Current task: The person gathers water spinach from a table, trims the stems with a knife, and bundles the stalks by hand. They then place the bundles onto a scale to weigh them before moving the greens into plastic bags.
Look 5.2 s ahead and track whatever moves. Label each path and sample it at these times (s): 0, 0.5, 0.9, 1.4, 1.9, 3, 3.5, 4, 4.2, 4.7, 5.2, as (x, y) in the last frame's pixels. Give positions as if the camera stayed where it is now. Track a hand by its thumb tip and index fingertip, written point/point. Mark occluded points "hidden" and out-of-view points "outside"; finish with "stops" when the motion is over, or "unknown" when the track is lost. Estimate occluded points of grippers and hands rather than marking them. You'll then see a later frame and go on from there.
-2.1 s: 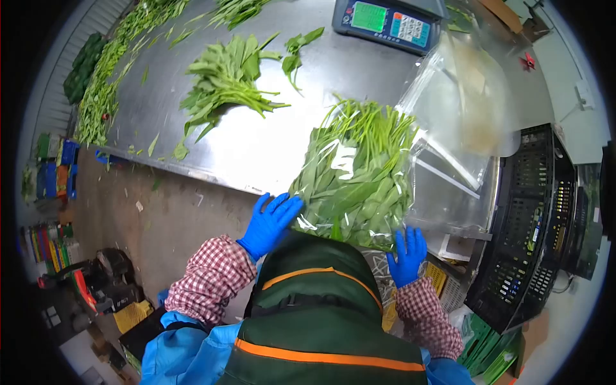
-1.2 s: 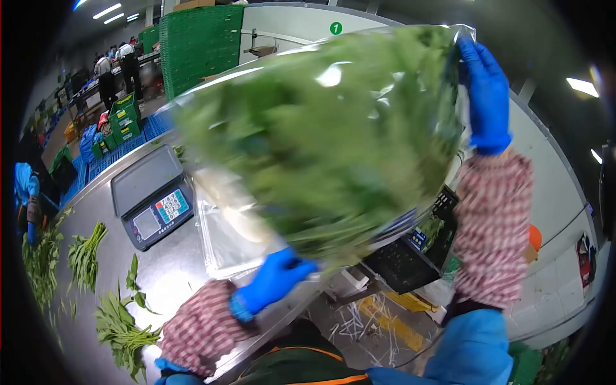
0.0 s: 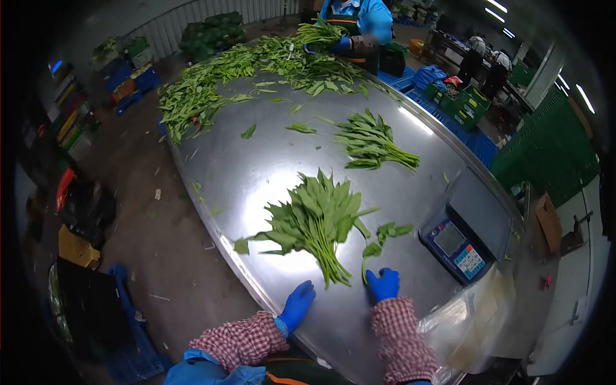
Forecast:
large bunch of water spinach: (316, 221) (312, 215) (268, 169) (270, 175) (314, 235) (314, 236) (324, 233) (336, 241) (340, 236) (323, 245) (463, 175)
small bunch of water spinach: (373, 142) (373, 142) (373, 142) (372, 143) (354, 231) hidden hidden hidden hidden hidden hidden
left hand: (315, 293)/(312, 284) (330, 247)/(335, 247) (293, 196)/(291, 194) (293, 201)/(292, 201) (320, 275)/(327, 277) (314, 297)/(319, 293) (313, 253)/(310, 245) (246, 172)/(229, 161) (287, 267)/(287, 262) (328, 304)/(339, 300) (220, 162)/(223, 153)
right hand: (375, 275)/(384, 273) (335, 253)/(332, 248) (399, 179)/(405, 161) (387, 170)/(388, 170) (318, 280)/(320, 274) (318, 286)/(332, 269) (322, 285)/(335, 270) (338, 290)/(341, 281) (338, 284)/(340, 278) (318, 296)/(327, 286) (469, 223)/(478, 216)

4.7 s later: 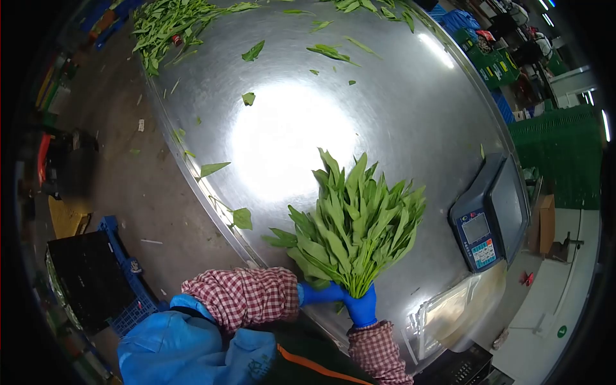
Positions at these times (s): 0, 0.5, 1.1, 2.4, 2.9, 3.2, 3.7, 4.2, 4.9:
large bunch of water spinach: (356, 229) (525, 193) (516, 194) (513, 204) stops
red-handled knife: (176, 39) (176, 39) (176, 39) (172, 38) outside (221, 13) (159, 30) (166, 28) (170, 21)
left hand: (354, 295)/(363, 287) (212, 107)/(216, 91) (242, 227)/(233, 223) (144, 84)/(150, 78) (174, 27)/(182, 22) (160, 3)/outside outside outside outside
right hand: (344, 288)/(354, 274) (512, 243)/(520, 237) (504, 232)/(515, 229) (169, 45)/(173, 38) outside/(193, 1) (195, 35)/(198, 40) (164, 37)/(171, 31) (168, 37)/(176, 32) outside

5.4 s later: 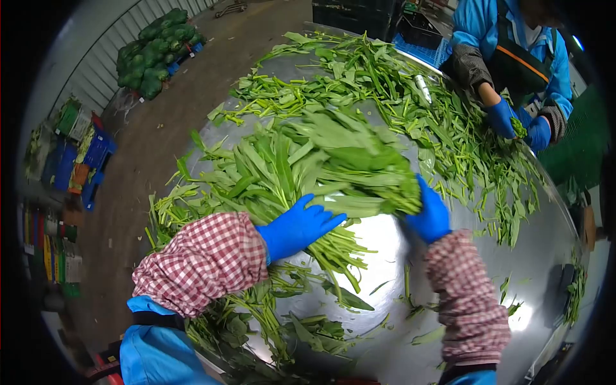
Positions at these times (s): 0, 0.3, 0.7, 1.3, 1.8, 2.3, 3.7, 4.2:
red-handled knife: (346, 380) (346, 380) (346, 380) outside outside outside outside outside
long-leaved bunch of water spinach: (364, 166) (490, 215) (501, 252) stops
thick-stemmed bunch of water spinach: (284, 197) (291, 195) (289, 207) (85, 256) (230, 283) outside outside outside
left hand: (314, 230)/(342, 215) (313, 222)/(342, 208) (309, 242)/(330, 226) unknown
right hand: (407, 211)/(423, 176) (514, 282)/(532, 252) (439, 374)/(453, 359) outside outside outside outside outside

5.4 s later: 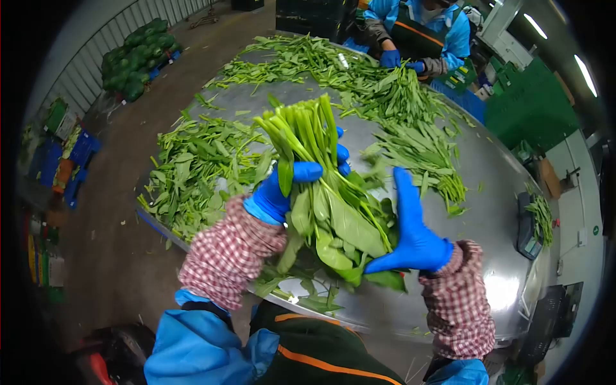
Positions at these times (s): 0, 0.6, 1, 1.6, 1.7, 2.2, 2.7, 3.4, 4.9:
thick-stemmed bunch of water spinach: (325, 188) (361, 185) (386, 238) (404, 244) (413, 251) (403, 244) (408, 241) (416, 241) (429, 252)
left hand: (314, 171)/(334, 130) (369, 215)/(377, 199) (264, 184)/(263, 174) (322, 204)/(327, 188) (371, 229)/(378, 204) (274, 148)/(283, 137) (331, 198)/(328, 169) (296, 168)/(301, 156) (315, 158)/(316, 135)
right hand: (370, 270)/(403, 177) (373, 226)/(400, 185) (412, 253)/(403, 232) (444, 257)/(435, 230) (434, 256)/(427, 226) (436, 266)/(451, 222) (439, 260)/(453, 221) (439, 262)/(457, 224) (470, 269)/(470, 242)

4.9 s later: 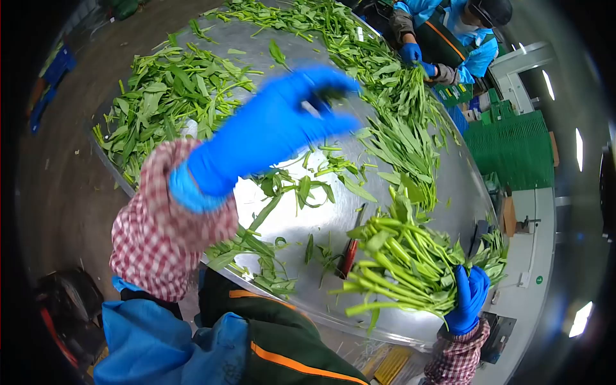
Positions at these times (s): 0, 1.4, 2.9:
left hand: (361, 142)/(361, 112) (307, 147)/(311, 134) (228, 70)/(246, 56)
right hand: (448, 290)/(458, 267) (445, 289)/(446, 273) (444, 282)/(452, 261)

